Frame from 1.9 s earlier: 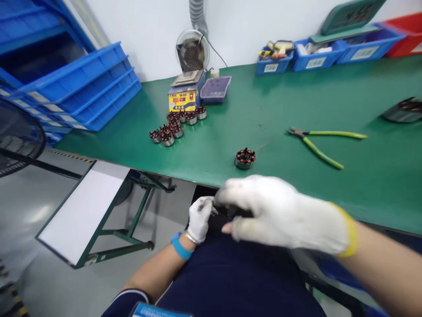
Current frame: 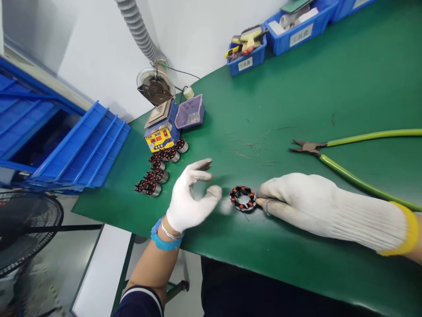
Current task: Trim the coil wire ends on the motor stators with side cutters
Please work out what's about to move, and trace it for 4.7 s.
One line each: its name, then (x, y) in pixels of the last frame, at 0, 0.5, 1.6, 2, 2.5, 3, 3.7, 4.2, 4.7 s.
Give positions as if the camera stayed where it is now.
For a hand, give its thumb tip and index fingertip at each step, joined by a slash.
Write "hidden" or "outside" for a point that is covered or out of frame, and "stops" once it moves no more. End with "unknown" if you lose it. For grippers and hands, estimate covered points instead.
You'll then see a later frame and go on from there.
copper-wound motor stator: (243, 199) (248, 206) (254, 207) (252, 205) (251, 206) (248, 201) (244, 199) (251, 201) (255, 205)
left hand: (219, 189)/(217, 179) (252, 208)/(252, 196) (251, 207)/(253, 205) (251, 207)/(253, 199) (251, 207)/(252, 205) (253, 209)/(251, 190) (248, 196)/(244, 182) (220, 169)/(234, 187) (250, 248)/(221, 226)
right hand: (259, 199)/(274, 208) (256, 197)/(275, 209) (262, 190)/(274, 198) (260, 204)/(283, 211) (256, 206)/(274, 206) (248, 211)/(265, 214) (253, 201)/(267, 211) (264, 199)/(287, 207) (253, 201)/(273, 211)

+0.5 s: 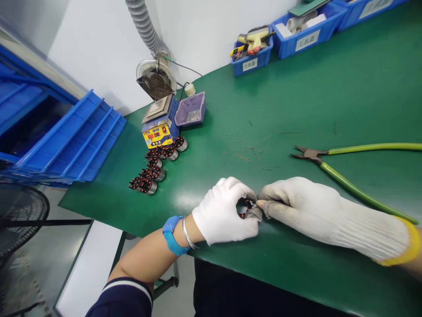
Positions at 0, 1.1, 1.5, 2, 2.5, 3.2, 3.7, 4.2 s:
left hand: (251, 211)/(251, 199) (249, 210)/(252, 208) (250, 211)/(252, 203) (250, 210)/(251, 208) (252, 212)/(251, 194) (249, 200)/(244, 185) (222, 171)/(235, 190) (251, 255)/(221, 230)
right hand: (256, 200)/(273, 213) (262, 194)/(273, 203) (259, 208)/(281, 216) (258, 211)/(274, 211) (248, 215)/(265, 218) (254, 205)/(267, 216) (266, 204)/(288, 213) (255, 206)/(274, 217)

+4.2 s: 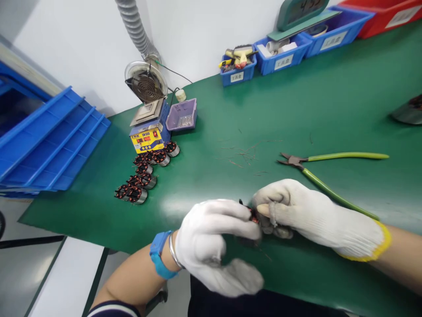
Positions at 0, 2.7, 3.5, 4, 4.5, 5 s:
copper-wound motor stator: (253, 217) (231, 187) (235, 190) (215, 196) (367, 142) (413, 109)
green-handled side cutters: (320, 170) (267, 237) (273, 229) (285, 214) (285, 214) (302, 198)
left hand: (254, 266)/(222, 241) (226, 187)/(228, 188) (231, 194)/(233, 193) (190, 155)/(196, 161) (244, 239)/(221, 169) (236, 163)/(208, 144)
right hand: (253, 213)/(270, 223) (262, 238)/(253, 227) (262, 226)/(254, 215) (218, 217)/(207, 186) (351, 141)/(378, 122) (289, 211)/(265, 178)

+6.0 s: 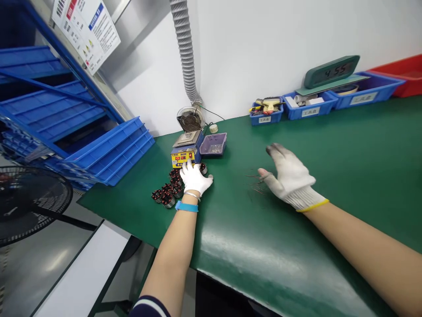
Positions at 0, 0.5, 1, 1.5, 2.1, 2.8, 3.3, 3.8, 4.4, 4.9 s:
copper-wound motor stator: (202, 169) (240, 201) (266, 233) (262, 228) (260, 230) (260, 234) (262, 233) (259, 230) (259, 227) (264, 233)
left hand: (209, 176)/(200, 166) (243, 206)/(240, 202) (279, 253)/(267, 200) (277, 241)/(263, 200) (273, 249)/(263, 201) (270, 253)/(261, 191) (267, 252)/(259, 188) (259, 246)/(257, 188) (271, 237)/(268, 223) (268, 233)/(269, 231)
right hand: (257, 167)/(265, 148) (280, 209)/(274, 194) (278, 233)/(300, 252) (280, 237)/(292, 250) (286, 235)/(300, 247) (282, 213)/(290, 223) (276, 217)/(292, 233) unknown

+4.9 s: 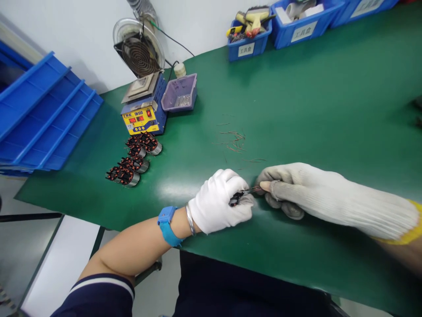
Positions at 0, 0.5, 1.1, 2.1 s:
copper-wound motor stator: (239, 197) (241, 197) (241, 199) (260, 208)
left hand: (244, 197)/(244, 194) (245, 196)/(244, 196) (265, 224)/(246, 190) (263, 248)/(232, 236)
right hand: (251, 186)/(267, 197) (259, 182)/(255, 177) (242, 199)/(257, 204) (268, 194)/(283, 202)

